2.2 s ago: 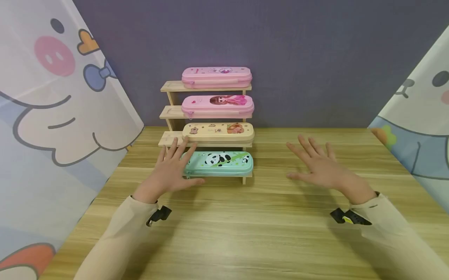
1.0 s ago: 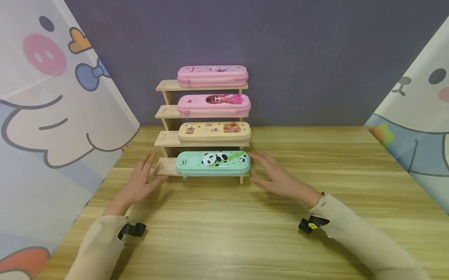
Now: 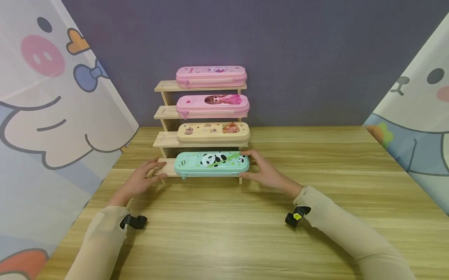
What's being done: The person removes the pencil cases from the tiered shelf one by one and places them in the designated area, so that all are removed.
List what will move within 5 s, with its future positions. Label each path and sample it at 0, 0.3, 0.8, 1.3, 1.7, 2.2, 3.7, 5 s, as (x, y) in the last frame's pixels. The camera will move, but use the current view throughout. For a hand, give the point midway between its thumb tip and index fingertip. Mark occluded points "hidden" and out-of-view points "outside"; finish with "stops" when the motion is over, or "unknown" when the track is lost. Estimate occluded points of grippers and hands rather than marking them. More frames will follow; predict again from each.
mint green panda pencil case: (212, 163) (212, 163) (216, 166) (229, 166) (247, 163) (267, 162) (304, 143) (284, 130)
right hand: (240, 166) (241, 167) (246, 172) (264, 172) (285, 170) (308, 170) (349, 161) (305, 148)

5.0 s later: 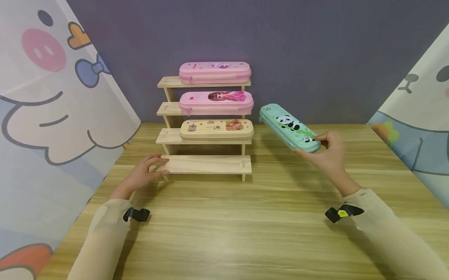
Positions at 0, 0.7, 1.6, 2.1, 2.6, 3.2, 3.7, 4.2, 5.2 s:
mint green panda pencil case: (289, 128) (284, 133) (281, 138) (277, 142) stops
right hand: (309, 146) (295, 144) (291, 148) (284, 157) (287, 157) (292, 150) (284, 142) (274, 136) (251, 129)

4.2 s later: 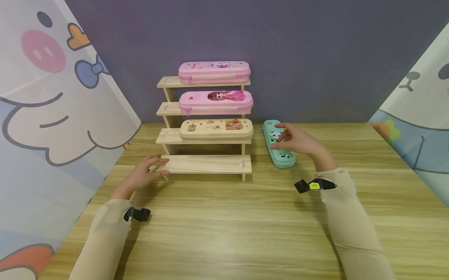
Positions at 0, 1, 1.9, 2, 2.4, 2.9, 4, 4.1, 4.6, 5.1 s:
cream cartoon bear pencil case: (217, 128) (217, 128) (217, 128) (216, 128) (218, 131) (222, 135) (266, 137) (270, 136) (285, 135) (297, 132)
right hand: (274, 135) (251, 128) (246, 130) (246, 131) (248, 134) (251, 138) (300, 144) (305, 144) (322, 144) (333, 140)

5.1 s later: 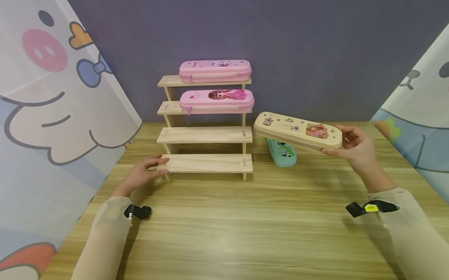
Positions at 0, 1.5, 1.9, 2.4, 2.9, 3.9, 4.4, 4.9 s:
cream cartoon bear pencil case: (297, 131) (313, 118) (314, 120) (314, 125) (310, 131) (303, 137) stops
right hand: (334, 139) (341, 131) (339, 130) (334, 133) (328, 140) (317, 154) (321, 150) (327, 139)

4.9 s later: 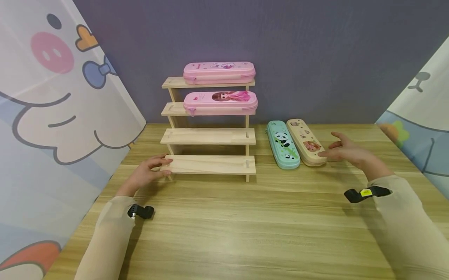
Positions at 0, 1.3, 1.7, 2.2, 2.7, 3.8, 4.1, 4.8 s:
pink princess doll pencil case: (220, 101) (220, 101) (220, 101) (220, 101) (220, 101) (221, 103) (224, 103) (234, 107)
right hand: (331, 142) (298, 119) (286, 114) (270, 107) (262, 101) (248, 102) (251, 103) (264, 106)

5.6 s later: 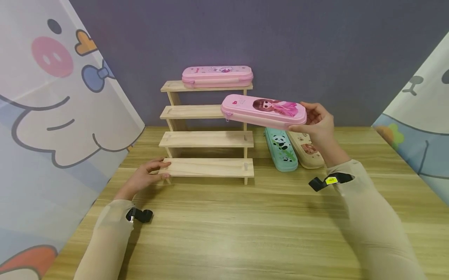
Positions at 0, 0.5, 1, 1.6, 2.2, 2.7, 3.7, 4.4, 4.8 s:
pink princess doll pencil case: (264, 110) (288, 112) (309, 112) (324, 116) (335, 121) (337, 128) (328, 140) (326, 143) (326, 143)
right hand: (297, 114) (323, 117) (345, 120) (356, 125) (364, 128) (362, 133) (345, 152) (339, 159) (348, 155)

